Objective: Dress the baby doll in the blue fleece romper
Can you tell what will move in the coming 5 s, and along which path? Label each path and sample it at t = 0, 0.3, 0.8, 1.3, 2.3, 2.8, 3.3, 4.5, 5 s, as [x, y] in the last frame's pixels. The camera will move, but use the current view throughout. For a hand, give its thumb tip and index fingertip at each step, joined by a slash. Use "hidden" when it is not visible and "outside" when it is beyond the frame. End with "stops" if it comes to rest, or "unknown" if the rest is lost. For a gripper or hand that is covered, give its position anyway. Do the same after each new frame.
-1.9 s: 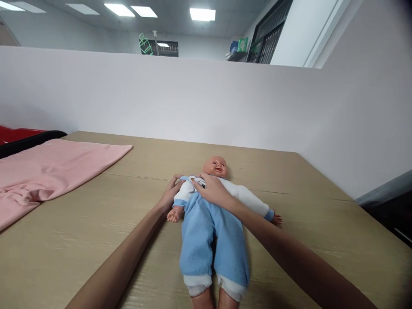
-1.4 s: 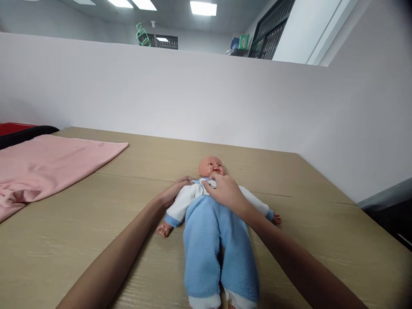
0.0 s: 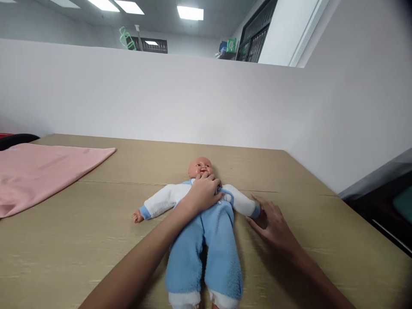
left hand: [224, 194]/[221, 191] [227, 194]/[227, 192] [226, 202]/[230, 200] [226, 200]/[231, 196] [223, 183]/[219, 186] [219, 181]/[220, 182] [214, 182]/[217, 179] [163, 189]/[162, 189] [161, 214]/[153, 202]
right hand: [247, 216]/[249, 197] [253, 212]/[254, 202] [227, 201]/[231, 186] [228, 210]/[229, 188] [230, 189]/[226, 192] unknown

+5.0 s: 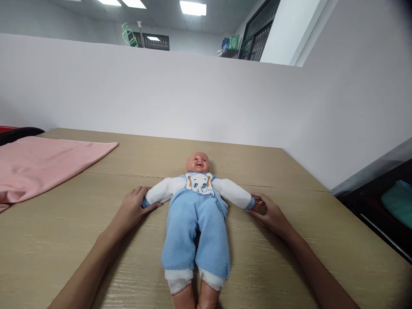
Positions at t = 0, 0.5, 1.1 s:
left hand: [161, 203]/[154, 193] [171, 202]/[162, 181] [221, 176]/[217, 170]
right hand: [247, 210]/[249, 196] [246, 210]/[254, 200] [223, 180]/[222, 170]

